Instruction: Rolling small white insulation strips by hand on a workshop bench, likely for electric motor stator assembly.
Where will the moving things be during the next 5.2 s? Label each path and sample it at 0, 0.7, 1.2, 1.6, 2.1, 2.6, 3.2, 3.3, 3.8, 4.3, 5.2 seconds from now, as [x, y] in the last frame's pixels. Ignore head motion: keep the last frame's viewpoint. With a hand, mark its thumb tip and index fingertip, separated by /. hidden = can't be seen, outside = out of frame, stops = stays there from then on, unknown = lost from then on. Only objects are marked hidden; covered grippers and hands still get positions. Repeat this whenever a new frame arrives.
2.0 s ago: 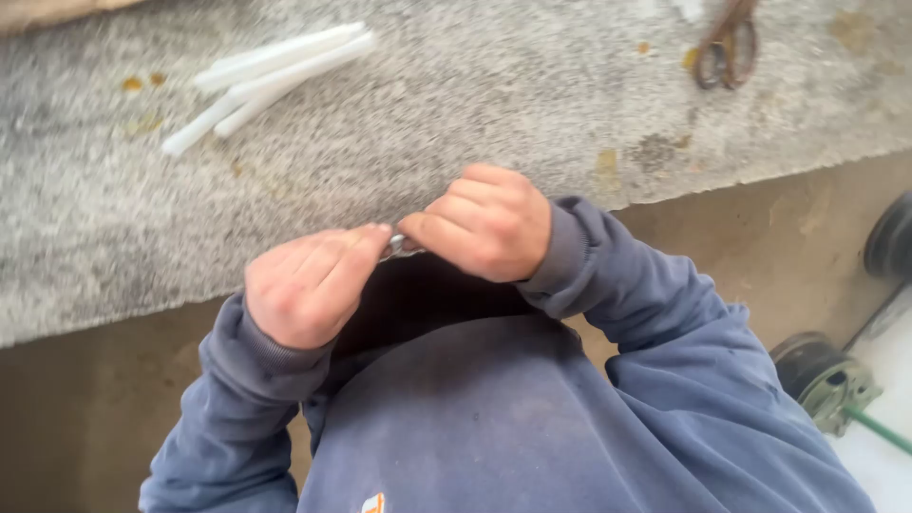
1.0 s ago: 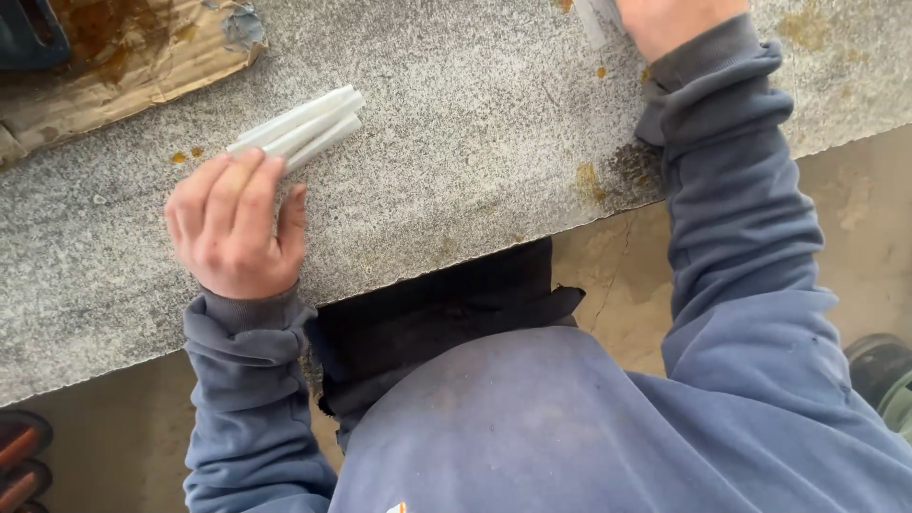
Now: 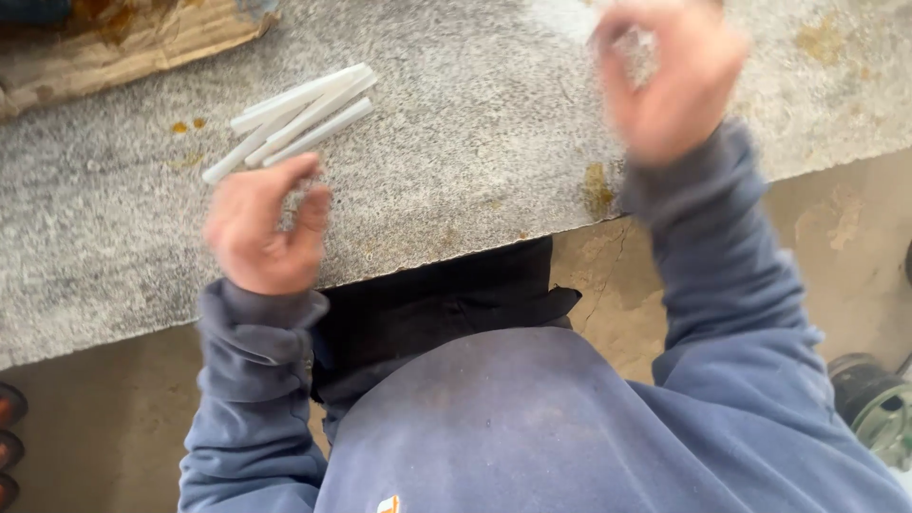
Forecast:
white insulation strip: hidden [423, 242] [422, 238] [428, 243] [427, 254] [419, 253] [411, 240] [411, 253] [420, 278] [392, 297] [426, 261]
left hand: [327, 184]/[314, 163] [416, 252]/[411, 236] [419, 249]/[410, 232] [421, 251]/[414, 238] [404, 262]/[400, 252] [386, 263]/[375, 259] [391, 255]/[372, 247] [409, 258]/[390, 249] [408, 295]/[390, 294] [367, 328]/[365, 326] [419, 275]/[412, 253]

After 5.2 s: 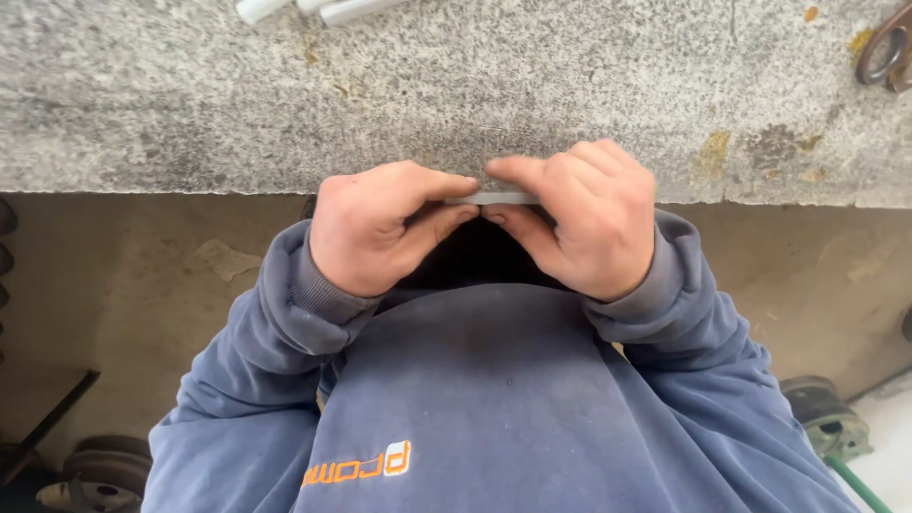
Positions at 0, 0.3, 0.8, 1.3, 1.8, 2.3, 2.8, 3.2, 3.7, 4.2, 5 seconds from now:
white insulation strip: [484, 197] [478, 188] [475, 200] [483, 218] [467, 299] [488, 299] [481, 266] [473, 264] [468, 256] [463, 172] outside
bunch of rolled white strips: [325, 7] [325, 7] [325, 7] [325, 7] [325, 7] [325, 7] [325, 7] [325, 7] [325, 7] [325, 7] outside
left hand: [469, 212]/[472, 183] [471, 199]/[467, 177] [466, 211]/[461, 194] [456, 229]/[459, 214] [443, 320]/[453, 300] [437, 326]/[455, 303] [435, 302]/[438, 277] [437, 281]/[454, 254] [431, 276]/[449, 250] [416, 189]/[419, 157] outside
right hand: [494, 210]/[497, 168] [486, 194]/[489, 172] [488, 192]/[492, 184] [503, 222]/[508, 206] [484, 305]/[474, 290] [522, 299]/[518, 284] [509, 277]/[517, 247] [492, 280]/[474, 250] [500, 258]/[473, 244] [506, 172]/[494, 147] outside

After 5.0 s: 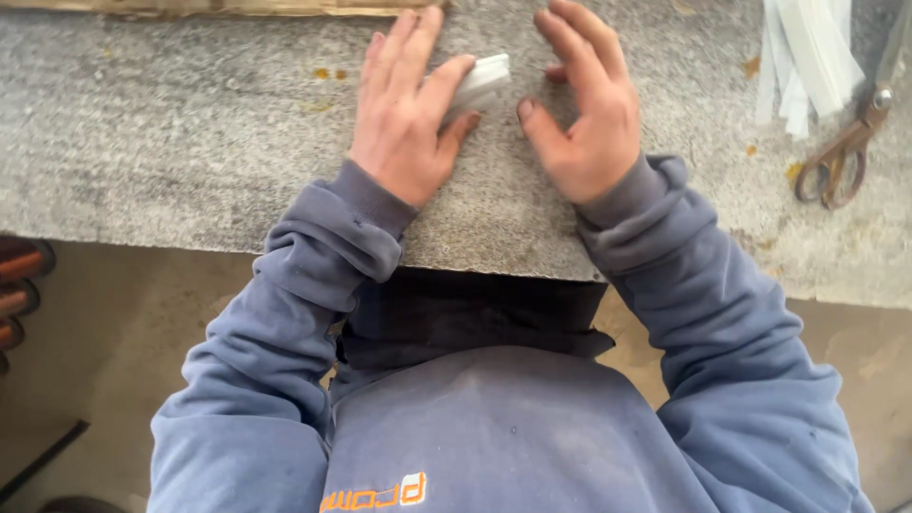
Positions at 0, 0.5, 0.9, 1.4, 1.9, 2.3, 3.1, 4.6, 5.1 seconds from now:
white insulation strip: hidden hidden hidden [809, 43] [717, 82] [532, 205] [514, 211] [476, 233] [498, 228]
bunch of rolled white strips: [463, 81] outside outside stops
pile of flat white strips: [807, 54] [809, 46] [810, 40] [786, 74] stops
left hand: [468, 112]/[465, 57] [574, 9]/outside [564, 55]/[595, 8] [555, 101]/[572, 49] [545, 129]/[554, 68] [515, 207]/[521, 189] [506, 219]/[511, 195] [426, 240]/[416, 230] [474, 271]/[468, 232]

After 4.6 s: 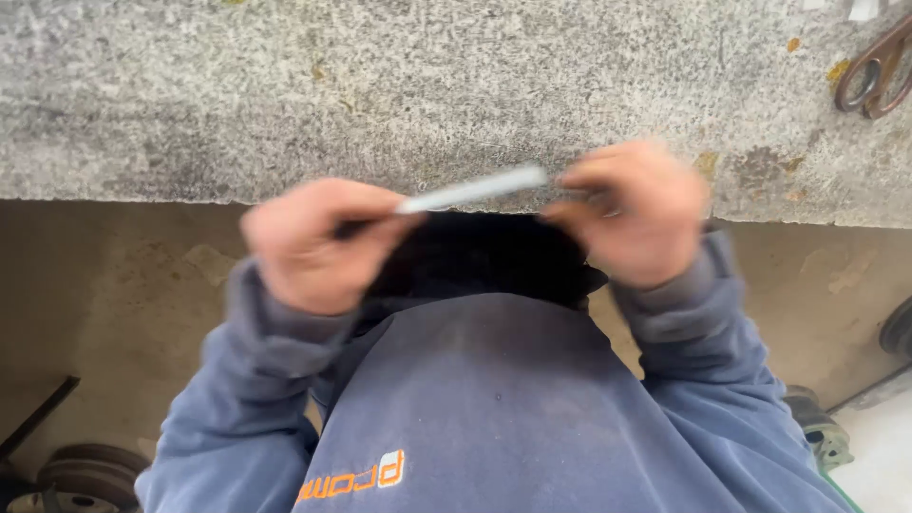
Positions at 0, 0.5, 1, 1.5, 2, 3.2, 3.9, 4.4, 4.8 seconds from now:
white insulation strip: [467, 191] [496, 179] [479, 195] [478, 197] [493, 230] [497, 210] outside hidden hidden
left hand: [403, 203]/[387, 192] [467, 238]/[457, 192] [472, 209]/[470, 180] [470, 201]/[465, 186] [462, 240]/[454, 226] [474, 219]/[485, 195] outside outside [507, 141]/[525, 119]
right hand: [552, 198]/[580, 169] [520, 202]/[513, 184] [495, 204]/[495, 178] [488, 198]/[494, 181] [522, 235]/[535, 214] [500, 216]/[509, 191] unknown

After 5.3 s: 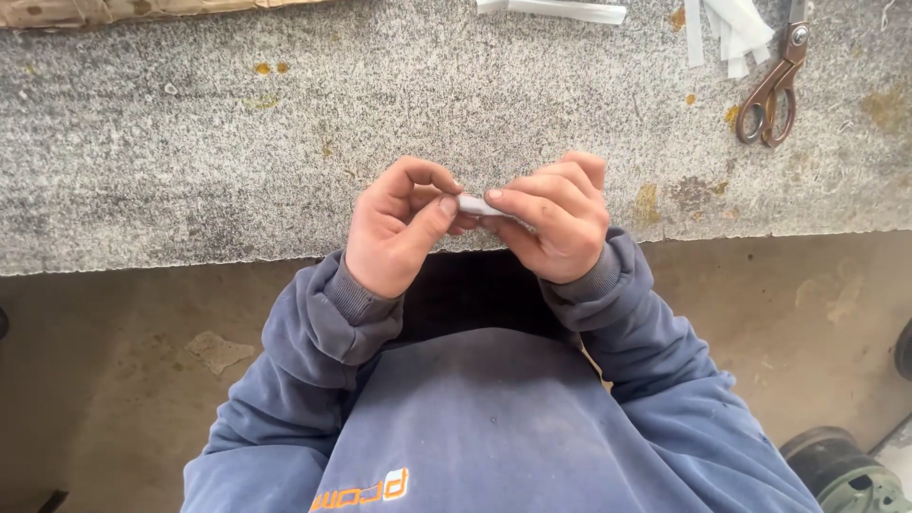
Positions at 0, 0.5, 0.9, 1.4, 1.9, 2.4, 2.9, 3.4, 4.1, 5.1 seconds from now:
white insulation strip: [480, 207] [476, 211] [482, 211] [477, 229] [485, 199] [490, 203] [480, 219] [474, 214] [478, 229] [491, 222]
left hand: [450, 203]/[454, 187] [471, 219]/[469, 197] [470, 214]/[471, 202] [420, 230]/[433, 223] [440, 227]/[422, 220] [477, 271]/[437, 251] [465, 230]/[466, 206] [465, 218]/[462, 205] [428, 229]/[440, 223] [459, 226]/[483, 209]
right hand: [480, 220]/[492, 192] [488, 219]/[488, 194] [495, 213]/[492, 199] [518, 229]/[521, 217] [519, 214]/[536, 188] [495, 216]/[493, 195] [487, 223]/[488, 200] [484, 213]/[482, 200] [506, 239]/[516, 222] [499, 227]/[500, 209]

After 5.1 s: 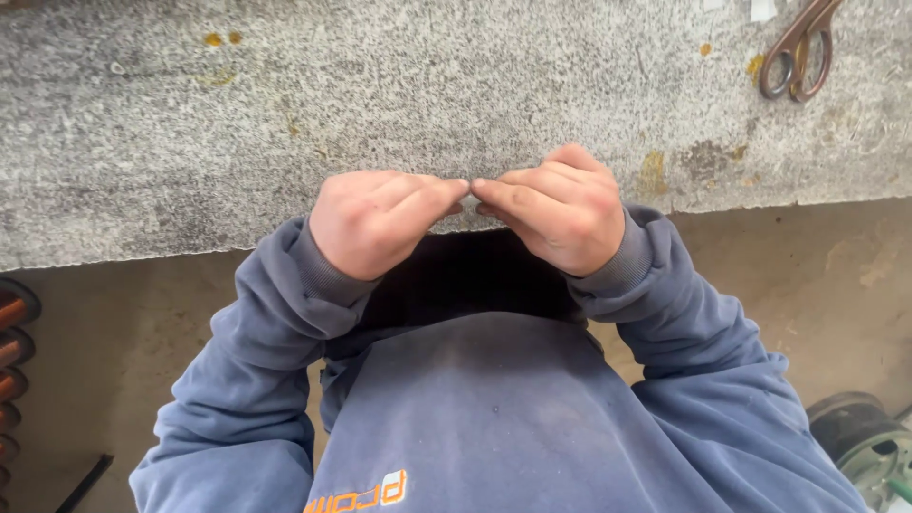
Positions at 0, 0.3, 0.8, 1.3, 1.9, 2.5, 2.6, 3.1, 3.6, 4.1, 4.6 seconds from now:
white insulation strip: [469, 200] [481, 197] [474, 191] [455, 195] [480, 184] outside outside outside stops
pile of flat white strips: [748, 7] [748, 7] [748, 7] [748, 7] [748, 7] outside outside outside outside outside outside
left hand: [437, 206]/[460, 186] [440, 207]/[462, 181] [447, 197]/[448, 171] [436, 192]/[450, 168] [432, 177]/[455, 149] outside outside outside outside [510, 2]/outside [492, 10]/outside
right hand: [482, 205]/[479, 185] [493, 201]/[496, 184] [500, 188]/[494, 170] [479, 186]/[469, 167] [477, 175]/[475, 154] outside outside outside outside outside outside

